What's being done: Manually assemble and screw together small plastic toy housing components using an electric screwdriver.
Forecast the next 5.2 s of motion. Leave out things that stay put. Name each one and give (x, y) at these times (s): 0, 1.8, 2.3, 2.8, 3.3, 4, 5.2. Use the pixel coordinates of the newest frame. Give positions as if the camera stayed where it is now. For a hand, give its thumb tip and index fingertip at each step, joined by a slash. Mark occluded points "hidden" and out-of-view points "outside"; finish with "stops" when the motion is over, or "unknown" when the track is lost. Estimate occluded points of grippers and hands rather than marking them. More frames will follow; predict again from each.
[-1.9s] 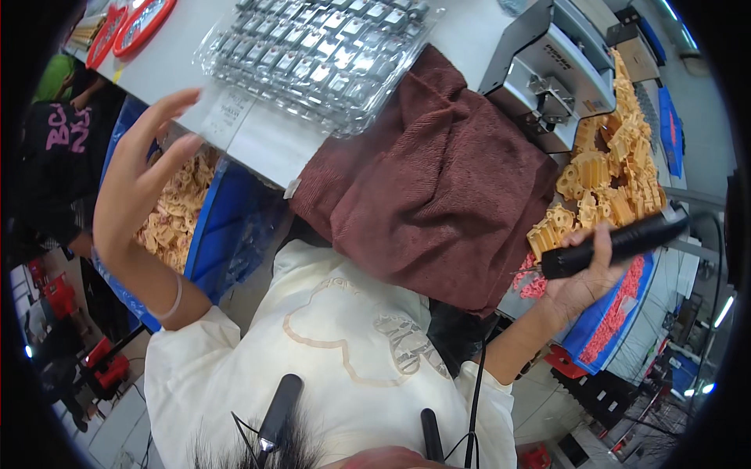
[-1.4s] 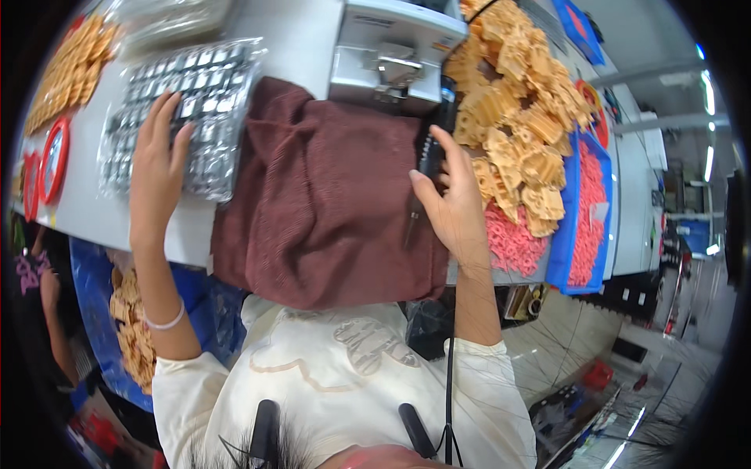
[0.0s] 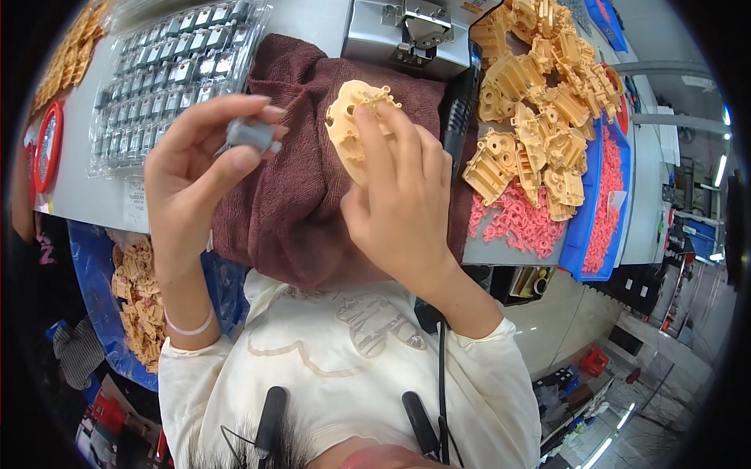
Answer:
black electric screwdriver: (460, 106) (460, 106) (460, 106) (460, 106) (460, 106) (460, 106) (575, 60)
tan plastic toy housing: (356, 127) (377, 145) (376, 138) (381, 127) (382, 128) (388, 129) (401, 142)
small grey motor: (250, 136) (375, 95) (378, 106) (400, 101) hidden hidden hidden
small pink plastic bracket: hidden (507, 203) (528, 206) (506, 171) (401, 107) (398, 99) (411, 106)
left hand: (248, 151)/(252, 102) (375, 106)/(367, 87) (379, 165)/(401, 82) (391, 166)/(423, 79) (391, 170)/(411, 58) (395, 171)/(416, 64) (406, 114)/(414, 94)
right hand: (366, 184)/(360, 116) (507, 209)/(514, 206) (525, 211)/(534, 207) (507, 171)/(511, 162) (415, 113)/(407, 92) (410, 105)/(416, 92) (605, 90)/(566, 15)

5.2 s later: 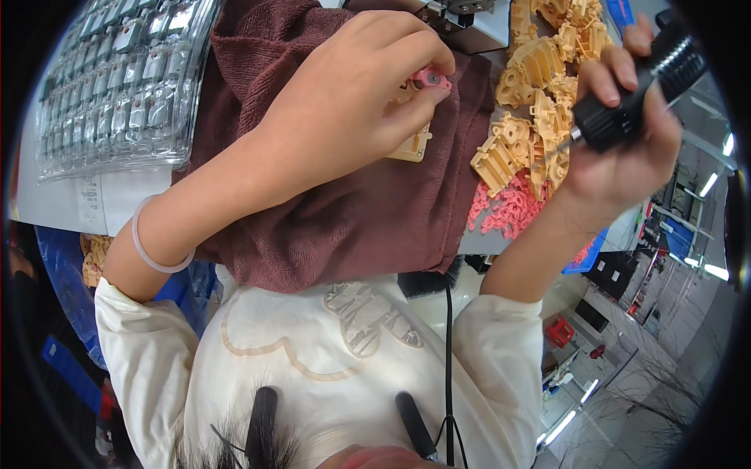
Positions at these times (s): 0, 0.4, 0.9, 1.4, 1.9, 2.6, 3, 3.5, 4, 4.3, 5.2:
black electric screwdriver: (643, 84) outside outside outside (595, 73) (578, 63) (583, 79) (599, 89) (588, 87) (652, 27) outside
tan plastic toy housing: (413, 123) (419, 147) (419, 152) hidden hidden hidden hidden hidden hidden hidden hidden
small pink plastic bracket: (431, 80) (442, 88) (445, 88) hidden hidden hidden hidden hidden hidden hidden hidden

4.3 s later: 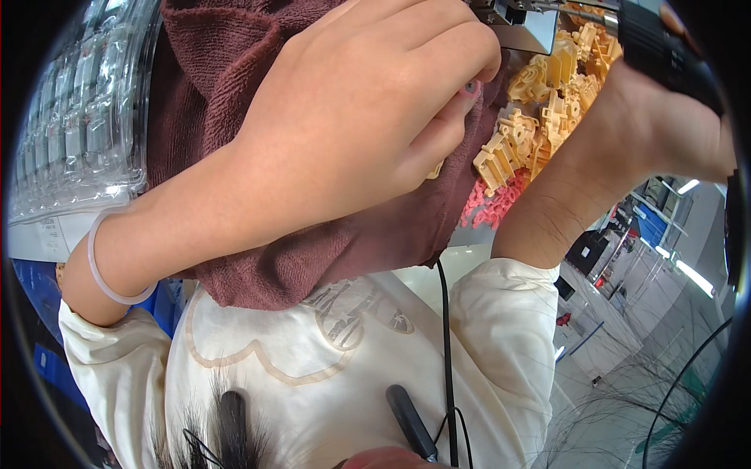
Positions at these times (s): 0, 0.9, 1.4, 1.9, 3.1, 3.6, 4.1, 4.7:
black electric screwdriver: (686, 64) (668, 39) (667, 40) (696, 125) (662, 107) (653, 90) (656, 109) (652, 133)

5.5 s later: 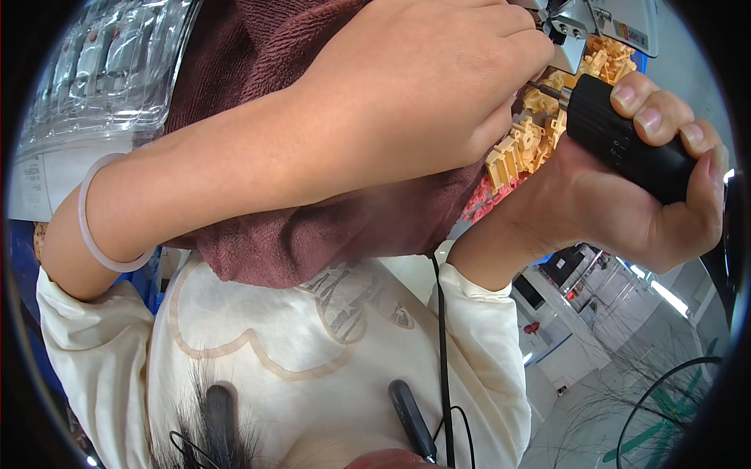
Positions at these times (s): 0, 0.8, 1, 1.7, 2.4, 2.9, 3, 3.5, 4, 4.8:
black electric screwdriver: (657, 158) (654, 148) (656, 157) (634, 273) (585, 150) (515, 115) stops
tan plastic toy housing: hidden hidden (470, 161) (330, 51) hidden hidden hidden hidden hidden hidden
tan plastic toy housing: hidden hidden hidden hidden hidden hidden hidden (631, 88) (503, 118) (457, 106)
right hand: (703, 194)/(682, 143) (707, 181)/(685, 136) (697, 192)/(677, 145) (633, 256)/(670, 216) (567, 147)/(604, 133) (557, 101)/(574, 74) (610, 92)/(623, 85) (625, 74)/(635, 74) (540, 154)/(552, 103) (468, 165)/(516, 137)

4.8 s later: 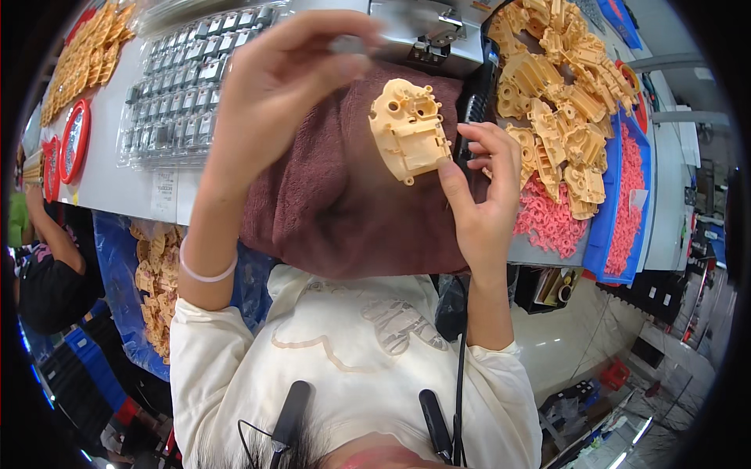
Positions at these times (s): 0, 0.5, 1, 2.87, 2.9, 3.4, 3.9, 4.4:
tan plastic toy housing: (410, 129) (413, 145) (407, 143) (432, 161) (431, 160) (447, 142) (440, 141) (438, 141)
small grey motor: (350, 45) (428, 104) (418, 103) hidden hidden hidden hidden hidden
small pink plastic bracket: hidden hidden hidden hidden hidden (530, 197) (521, 199) (481, 110)
left hand: (343, 62)/(363, 27) (419, 111)/(444, 98) (401, 111)/(421, 95) (420, 126)/(428, 117) (420, 127)/(428, 116) (454, 167)/(439, 112) (436, 172)/(462, 109) (437, 168)/(456, 79)
right hand: (442, 166)/(462, 131) (500, 188)/(515, 162) (531, 204)/(542, 188) (510, 208)/(515, 199) (511, 209)/(516, 201) (534, 201)/(538, 196) (530, 205)/(533, 198) (484, 117)/(488, 107)

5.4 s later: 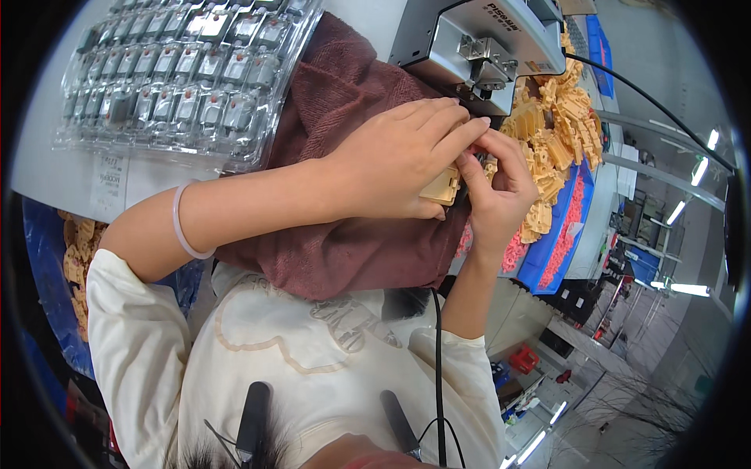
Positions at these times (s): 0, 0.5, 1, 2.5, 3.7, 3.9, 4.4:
black electric screwdriver: (477, 162) (477, 162) (477, 162) (477, 162) (477, 162) (488, 164) (574, 153)
tan plastic toy housing: (444, 182) (442, 180) (439, 175) (438, 174) (450, 188) (449, 191) (455, 169)
left hand: (438, 195)/(488, 121) (432, 196)/(485, 120) (444, 200)/(480, 119) (456, 151)/(463, 136) (465, 158)/(467, 140) (460, 160)/(468, 141) (454, 166)/(465, 144)
right hand: (459, 152)/(473, 134) (455, 159)/(466, 140) (456, 145)/(462, 136) (457, 150)/(488, 114) (474, 166)/(503, 143) (500, 170)/(523, 148) (579, 217)/(587, 122)

